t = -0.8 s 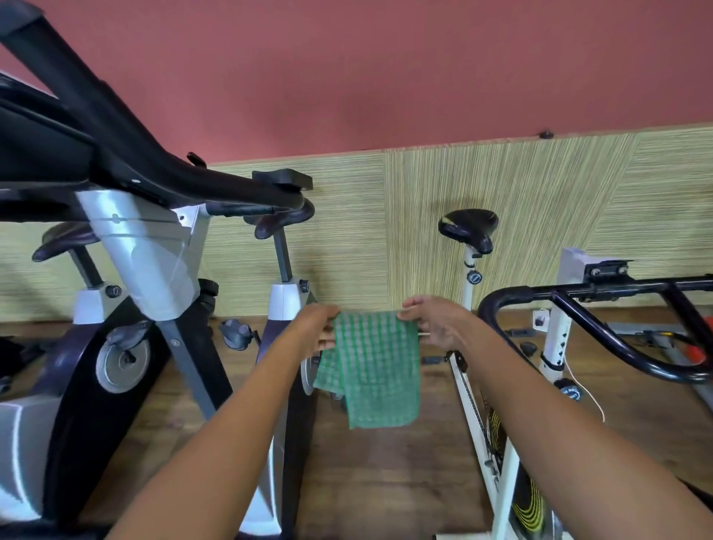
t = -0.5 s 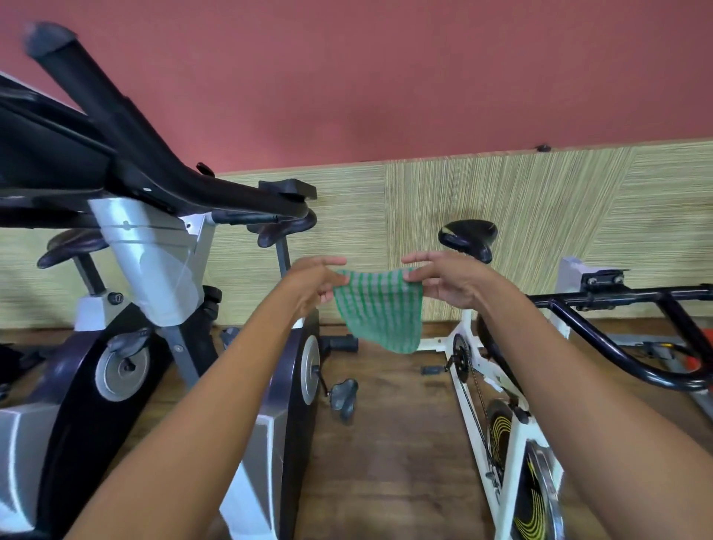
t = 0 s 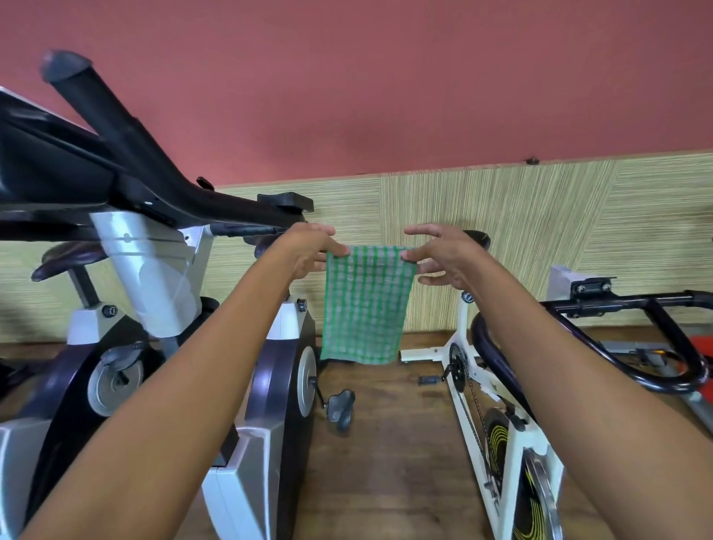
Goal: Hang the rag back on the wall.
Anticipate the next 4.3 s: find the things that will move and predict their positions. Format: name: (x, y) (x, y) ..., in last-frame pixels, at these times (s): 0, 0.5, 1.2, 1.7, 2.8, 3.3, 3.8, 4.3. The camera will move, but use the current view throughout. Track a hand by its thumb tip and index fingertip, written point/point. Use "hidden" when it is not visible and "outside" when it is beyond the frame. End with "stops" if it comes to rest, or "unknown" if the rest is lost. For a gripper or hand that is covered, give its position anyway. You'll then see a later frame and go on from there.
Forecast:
green checkered rag: (367, 303) (372, 284) (375, 241) (369, 285) (382, 306) (404, 263) (399, 216) (398, 196)
left hand: (348, 255)/(340, 235) (334, 247)/(348, 230) (333, 192)/(341, 185) (326, 264)/(354, 289) (368, 275)/(365, 287) (394, 243)/(397, 243) (377, 213)/(380, 217) (387, 186)/(391, 199)
right hand: (403, 260)/(402, 237) (404, 256)/(400, 240) (401, 200)/(399, 203) (355, 248)/(369, 247) (379, 276)/(382, 284) (425, 252)/(413, 279) (403, 214)/(402, 209) (401, 189)/(395, 186)

